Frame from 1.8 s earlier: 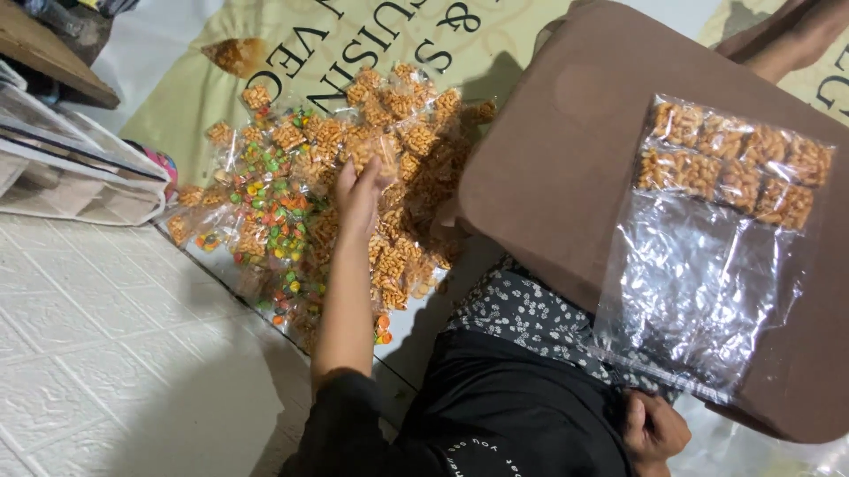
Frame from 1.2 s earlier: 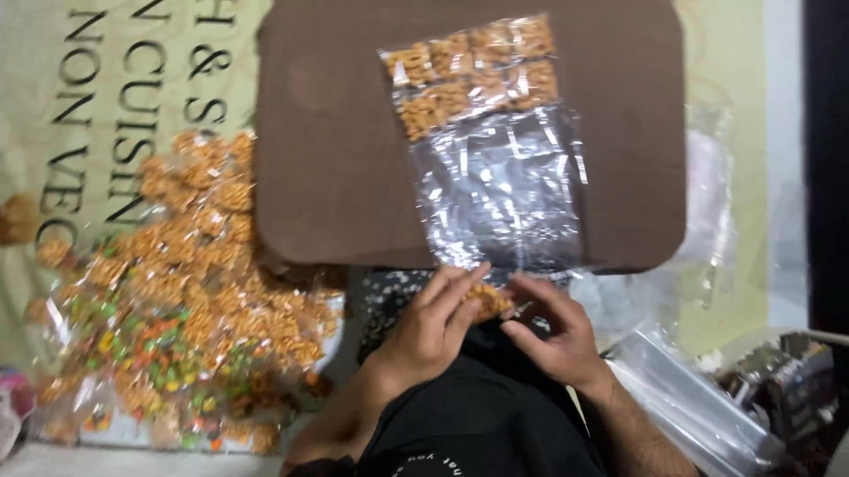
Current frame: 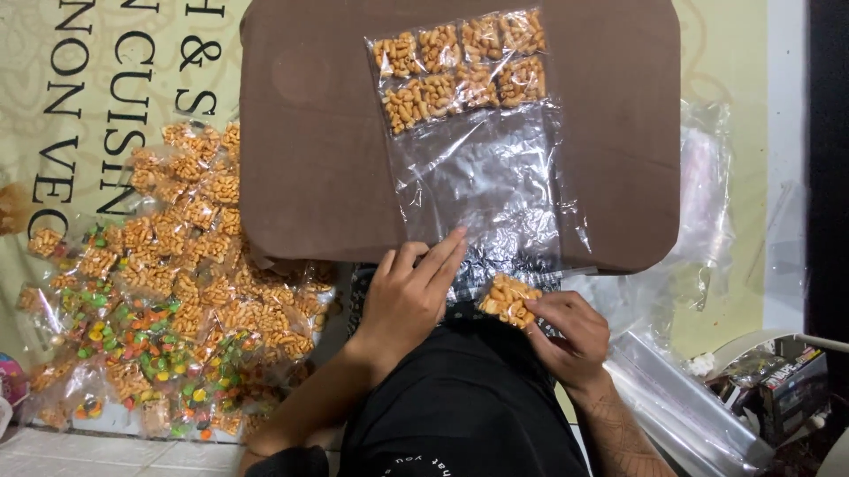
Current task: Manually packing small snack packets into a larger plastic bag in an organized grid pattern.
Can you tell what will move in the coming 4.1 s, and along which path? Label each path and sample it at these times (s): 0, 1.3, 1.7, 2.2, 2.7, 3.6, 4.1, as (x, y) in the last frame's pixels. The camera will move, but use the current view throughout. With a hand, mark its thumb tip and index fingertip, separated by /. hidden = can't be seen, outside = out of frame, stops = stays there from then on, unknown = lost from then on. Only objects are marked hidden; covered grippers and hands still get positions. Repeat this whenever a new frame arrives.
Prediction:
large clear plastic bag: (475, 159) (458, 155) (462, 156) (450, 152) (425, 142) stops
small orange snack packet: (509, 301) (412, 165) (403, 153) (408, 145) (412, 136) stops
small orange snack packet: hidden hidden hidden hidden hidden (201, 170) (137, 209)
left hand: (442, 262)/(466, 243) (484, 274)/(481, 217) (463, 234)/(431, 159) (445, 194)/(419, 132) (228, 246)/(215, 234) (219, 186)/(221, 161) (139, 208)/(134, 205)
right hand: (522, 309)/(527, 299) (432, 223)/(410, 182) (451, 240)/(427, 197) (489, 322)/(477, 315) (491, 278)/(487, 273) (506, 279)/(504, 273) (507, 306)/(502, 301)

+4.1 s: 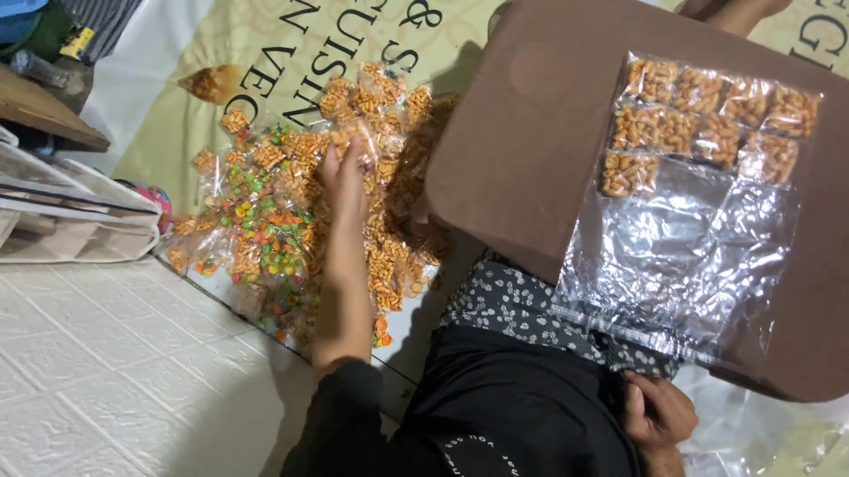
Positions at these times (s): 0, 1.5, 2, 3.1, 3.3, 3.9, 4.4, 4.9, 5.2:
large clear plastic bag: (687, 209) (709, 216) (706, 210) (681, 220) (682, 220) (673, 208) (671, 205) (695, 194) (705, 199)
small orange snack packet: (350, 140) (628, 357) (688, 258) (678, 199) (676, 201) (695, 180) stops
left hand: (356, 141)/(343, 135) (619, 303)/(654, 305) (650, 324)/(690, 325) (679, 277)/(666, 210) (683, 271)/(659, 213) (693, 295)/(684, 212) (681, 281)/(679, 199) (687, 277)/(708, 205) (514, 224)/(507, 197)
right hand: (632, 381)/(630, 375) (648, 370)/(665, 355) (681, 296)/(723, 265) (634, 255)/(677, 205) (638, 254)/(679, 216) (626, 273)/(656, 227) (605, 367)/(607, 347) (600, 360)/(597, 350) (601, 350)/(599, 343)

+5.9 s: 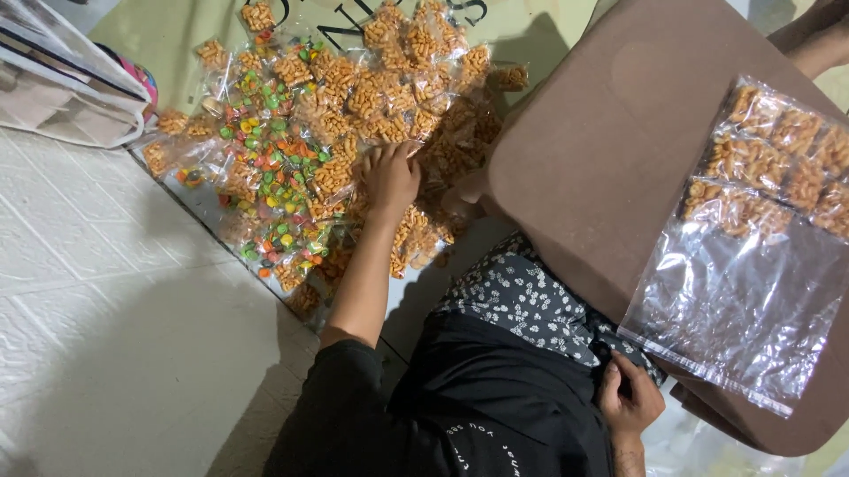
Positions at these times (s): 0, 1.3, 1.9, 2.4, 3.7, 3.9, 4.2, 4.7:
large clear plastic bag: (749, 241) (749, 241) (752, 254) (757, 252) (742, 245) (733, 244) (734, 241) (713, 241)
small orange snack packet: hidden (664, 397) (686, 394) (690, 347) (767, 235) (771, 232) (767, 233) (768, 241)
left hand: (414, 162)/(412, 143) (731, 416)/(744, 395) (706, 345)/(730, 348) (724, 342)/(761, 347) (801, 316)/(834, 263) (789, 301)/(802, 243) (779, 302)/(791, 240) (716, 234)/(714, 190)
right hand: (616, 364)/(617, 355) (736, 447)/(739, 433) (762, 456)/(765, 425) (746, 398)/(789, 381) (745, 277)/(792, 250) (749, 274)/(793, 246) (735, 289)/(786, 259) (644, 387)/(670, 372)

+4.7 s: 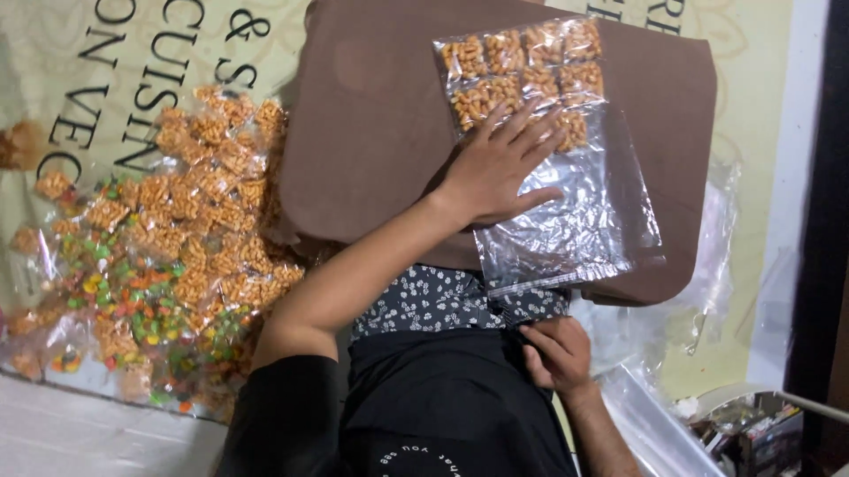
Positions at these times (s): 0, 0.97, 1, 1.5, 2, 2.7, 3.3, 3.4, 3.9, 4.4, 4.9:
large clear plastic bag: (544, 152) (562, 149) (562, 149) (562, 149) (562, 149) (562, 149) (565, 157) (566, 156) (580, 158) stops
small orange snack packet: hidden hidden hidden (235, 141) (218, 148) (554, 324) (633, 303) (625, 302) (616, 298) (614, 294) (622, 188)
left hand: (516, 154)/(500, 117) (246, 173)/(234, 144) (247, 171)/(240, 143) (244, 161)/(249, 146) (213, 167)/(211, 162) (547, 335)/(548, 301) (565, 274)/(585, 266) (562, 272)/(588, 262) (576, 266)/(581, 274) (571, 266)/(606, 254) (594, 277)/(623, 261)
right hand: (535, 312)/(548, 287) (514, 300)/(510, 298) (515, 299)/(511, 297) (518, 300)/(515, 299) (526, 320)/(521, 316) (561, 345)/(565, 334) (639, 328)/(654, 309) (631, 330)/(646, 308) (621, 328)/(634, 306) (619, 323)/(634, 301) (605, 249)/(636, 193)

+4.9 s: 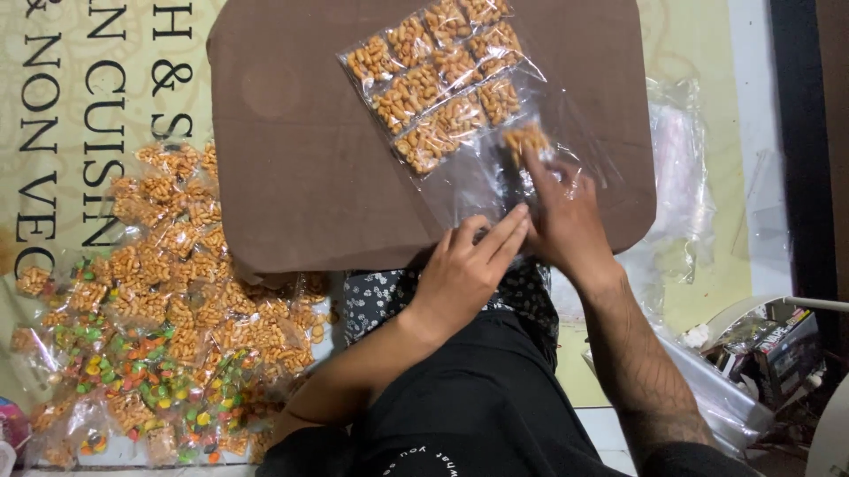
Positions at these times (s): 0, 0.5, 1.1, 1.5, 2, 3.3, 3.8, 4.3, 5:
large clear plastic bag: (471, 119) (471, 123) (466, 115) (468, 122) (466, 127) (442, 123) stops
small orange snack packet: (525, 142) (519, 81) (507, 77) (512, 74) (498, 81) stops
left hand: (507, 242)/(527, 218) (523, 259)/(542, 221) (498, 152)/(484, 108) (510, 155)/(485, 101) (508, 154)/(488, 92) (485, 147)/(495, 80) (285, 252)/(282, 249) (196, 285)/(176, 266) (185, 280)/(141, 264)
right hand: (522, 209)/(527, 145) (505, 134)/(514, 97) (491, 155)/(491, 97) (486, 141)/(502, 93) (481, 170)/(497, 117) (492, 295)/(485, 285) (456, 285)/(453, 282) (476, 264)/(476, 264) (481, 267)/(479, 267)

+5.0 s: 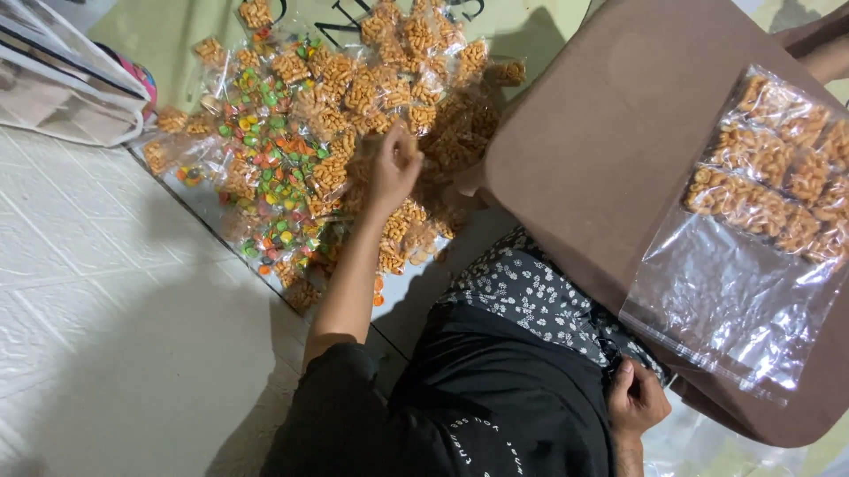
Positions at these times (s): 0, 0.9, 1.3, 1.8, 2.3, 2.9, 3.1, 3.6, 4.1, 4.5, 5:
large clear plastic bag: (749, 232) (749, 232) (749, 232) (735, 253) (746, 259) (748, 251) (749, 254) (745, 253) (715, 269) (685, 275) (683, 274)
small orange snack packet: (405, 140) (696, 385) (698, 409) (715, 415) (678, 397) (730, 359) (749, 334) (716, 316) (823, 421) outside outside
left hand: (412, 158)/(398, 117) (660, 398)/(682, 367) (665, 412)/(677, 372) (664, 339)/(680, 334) (663, 319)/(686, 331) (682, 335)/(716, 339) (688, 337)/(725, 344) (678, 337)/(716, 339) (614, 336)/(644, 340) (574, 314)/(608, 315) (639, 296)/(656, 297)
right hand: (630, 365)/(628, 363) (657, 384)/(706, 369) (651, 408)/(677, 388) (712, 424)/(737, 420) (680, 405)/(691, 393) (695, 376)/(728, 367) (700, 353)/(736, 346) (685, 350)/(715, 334) (842, 451)/(842, 447) (837, 391)/outside (760, 378)/(762, 361)

